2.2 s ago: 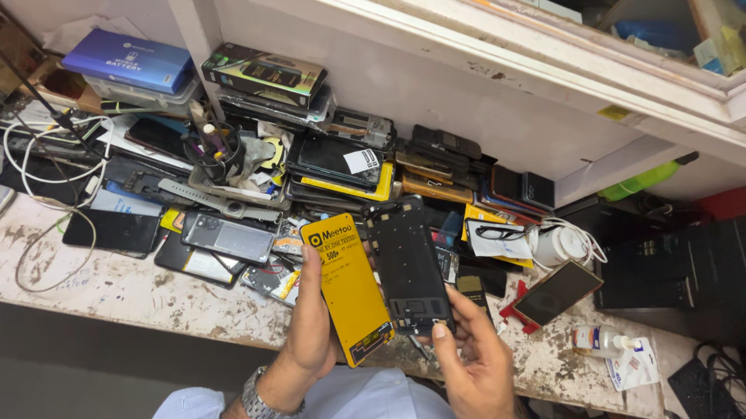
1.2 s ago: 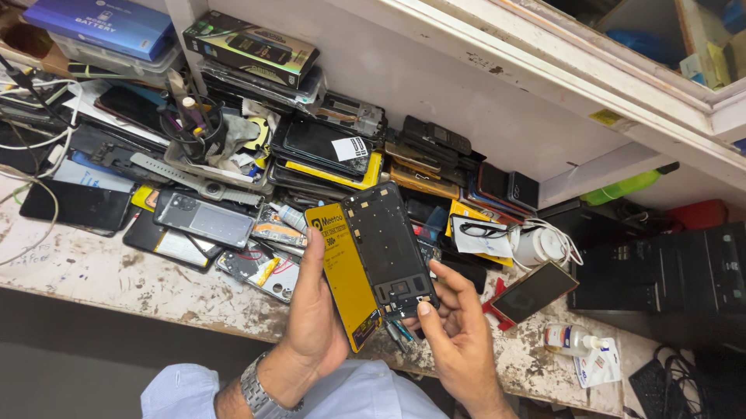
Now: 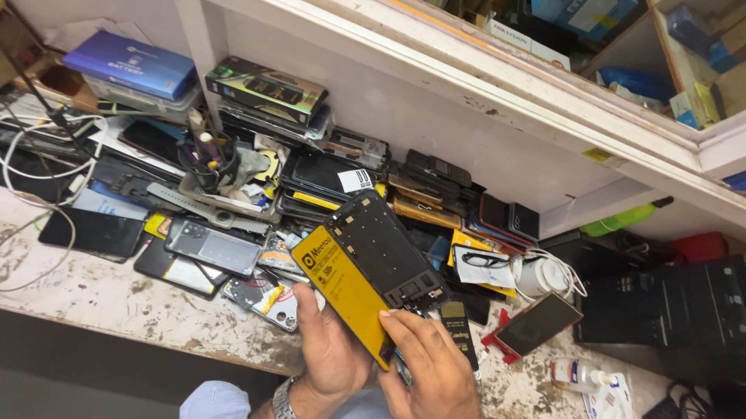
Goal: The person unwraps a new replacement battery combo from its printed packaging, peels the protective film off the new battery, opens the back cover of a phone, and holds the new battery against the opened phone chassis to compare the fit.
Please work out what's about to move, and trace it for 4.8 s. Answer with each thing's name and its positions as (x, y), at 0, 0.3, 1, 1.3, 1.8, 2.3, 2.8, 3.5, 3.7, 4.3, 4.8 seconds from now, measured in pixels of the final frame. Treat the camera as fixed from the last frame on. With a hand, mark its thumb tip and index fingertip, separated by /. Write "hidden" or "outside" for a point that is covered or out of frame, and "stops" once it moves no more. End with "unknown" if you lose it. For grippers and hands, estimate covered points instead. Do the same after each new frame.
Meetoo replacement panel with yellow back and black printed front: (347, 296) (362, 284) (400, 262) (402, 266) (403, 272) (424, 273) (404, 308) (329, 273) (325, 274) (324, 283) (325, 282)
opened black phone chassis: (385, 251) (381, 252) (355, 269) (357, 274) (360, 282) (351, 265) (334, 259) (327, 327) (321, 330) (313, 339) (316, 336)
left hand: (295, 287)/(362, 255) (286, 289)/(357, 239) (320, 260)/(364, 235) (334, 256)/(380, 244) (327, 252)/(400, 247) (313, 249)/(373, 241) (360, 291)/(370, 256) (311, 298)/(318, 237) (303, 289)/(313, 229) (302, 309)/(316, 242) (306, 304)/(317, 240)
right hand: (388, 363)/(388, 313) (400, 336)/(399, 306) (429, 313)/(413, 304) (432, 320)/(413, 311) (435, 324)/(415, 314) (444, 329)/(425, 314) (465, 346)/(464, 312) (427, 334)/(438, 306) (425, 334)/(410, 326) (410, 327)/(400, 341) (413, 334)/(407, 344)

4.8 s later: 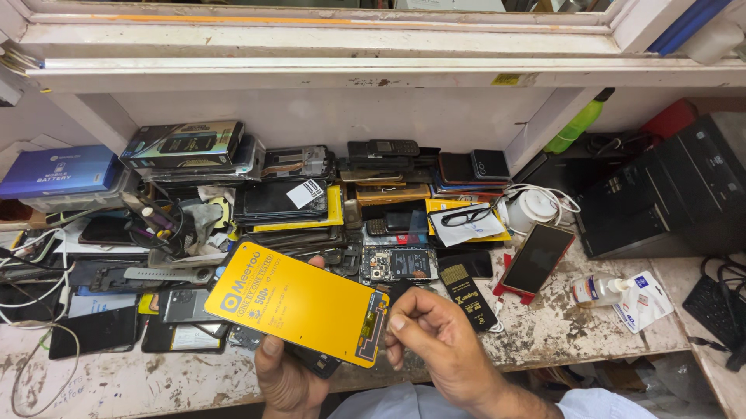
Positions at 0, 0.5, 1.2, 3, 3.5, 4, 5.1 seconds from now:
Meetoo replacement panel with yellow back and black printed front: (298, 303) (288, 298) (298, 297) (355, 298) (364, 283) (343, 273) (375, 282)
opened black phone chassis: (307, 356) (302, 352) (303, 342) (324, 316) (340, 296) (325, 286) (350, 290)
left hand: (277, 333)/(283, 265) (269, 328)/(275, 261) (267, 317)/(276, 260) (336, 328)/(338, 272) (341, 299)/(361, 267) (326, 286)/(341, 246) (371, 296)/(368, 257)
right hand: (396, 320)/(396, 331) (407, 338)/(407, 349) (382, 304)/(380, 313) unknown

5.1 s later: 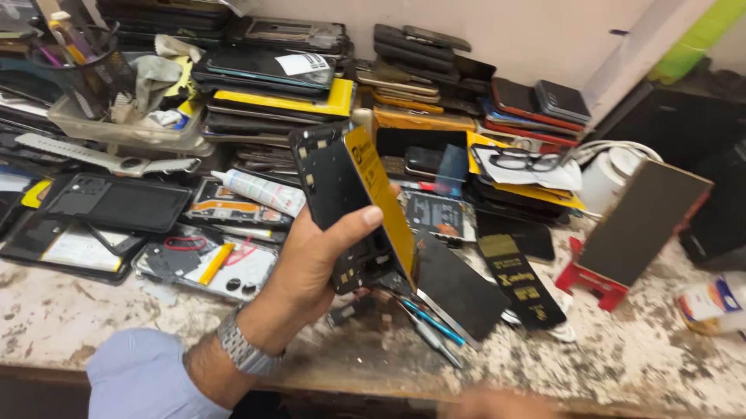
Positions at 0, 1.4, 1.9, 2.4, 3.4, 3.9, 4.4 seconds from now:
Meetoo replacement panel with yellow back and black printed front: (382, 204) (459, 283) (407, 290) (413, 286) (408, 267) (436, 264) (446, 308)
opened black phone chassis: (340, 209) (309, 332) (297, 329) (317, 331) (310, 373) (317, 371) (314, 342)
left hand: (372, 214)/(377, 172) (293, 313)/(308, 292) (287, 334)/(260, 274) (311, 334)/(292, 271) (305, 399)/(283, 332) (315, 411)/(293, 322) (315, 373)/(272, 294)
right hand: (448, 387)/(458, 334) (452, 324)/(441, 304) (404, 324)/(391, 303) (413, 320)/(397, 299) (415, 293)/(396, 273) (439, 292)/(423, 268) (448, 340)/(435, 318)

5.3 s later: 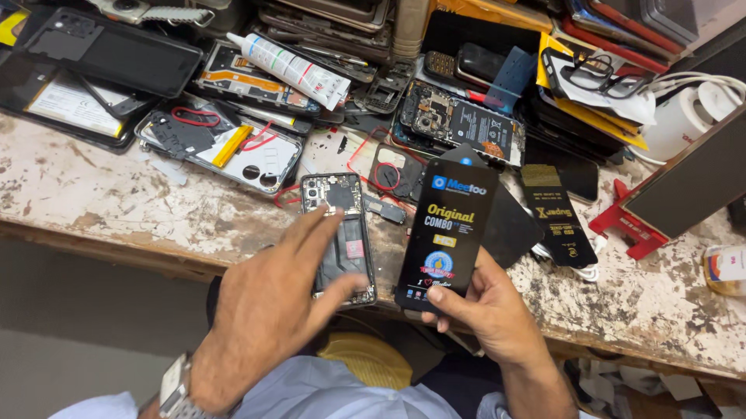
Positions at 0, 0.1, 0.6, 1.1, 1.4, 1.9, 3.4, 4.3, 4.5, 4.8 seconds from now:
Meetoo replacement panel with yellow back and black printed front: (445, 236) (444, 237) (426, 234) (408, 232) (409, 231) (407, 230) (396, 230) stops
left hand: (358, 286)/(335, 214) (365, 311)/(349, 239) (346, 300)/(356, 278) (342, 313)/(362, 293) (346, 312)/(361, 293) (337, 318)/(363, 293) (332, 318)/(363, 289) (331, 316)/(357, 291) stops
right hand: (432, 290)/(434, 255) (432, 290)/(437, 250) (420, 289)/(433, 219) (412, 286)/(434, 197) (417, 282)/(437, 197) (413, 283)/(434, 200) (403, 285)/(428, 203) stops

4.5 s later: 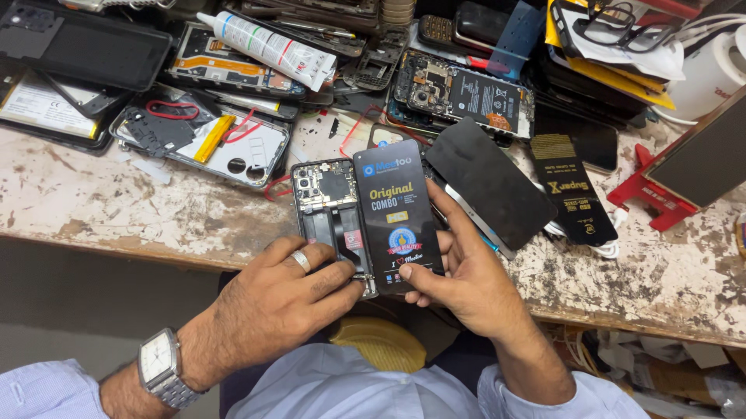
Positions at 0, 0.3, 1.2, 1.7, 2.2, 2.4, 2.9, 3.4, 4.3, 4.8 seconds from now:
left hand: (333, 309)/(356, 283) (334, 310)/(359, 284) (337, 313)/(365, 282) (335, 320)/(360, 290) (333, 311)/(352, 290) (333, 311)/(352, 290) (333, 308)/(354, 286) (337, 312)/(366, 286) (338, 325)/(356, 299) (332, 321)/(356, 293)

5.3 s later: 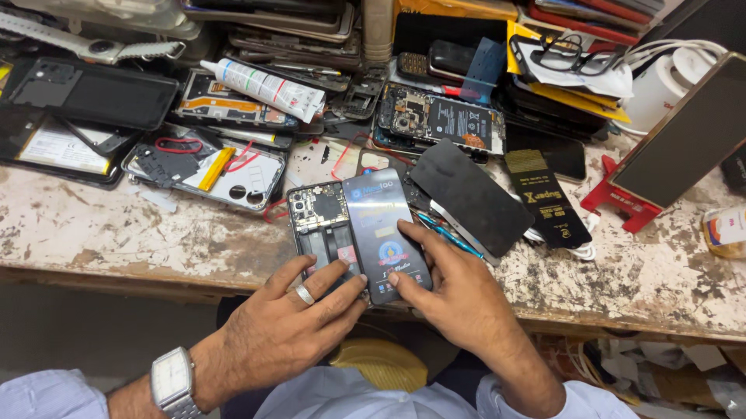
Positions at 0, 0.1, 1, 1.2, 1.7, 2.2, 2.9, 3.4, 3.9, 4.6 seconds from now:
left hand: (337, 331)/(357, 299) (336, 332)/(358, 300) (343, 331)/(363, 299) (340, 326)/(361, 299) (327, 284)/(304, 235) (327, 285)/(303, 229) (323, 282)/(302, 228) (312, 281)/(301, 228) (310, 284)/(289, 236) (315, 279)/(304, 240)
right hand: (399, 284)/(413, 235) (389, 276)/(402, 221) (397, 282)/(410, 230) (399, 284)/(408, 230) (398, 282)/(410, 229) (398, 286)/(411, 227) (403, 284)/(418, 231) (386, 273)/(405, 224) (310, 292)/(323, 226) (321, 296)/(328, 228)

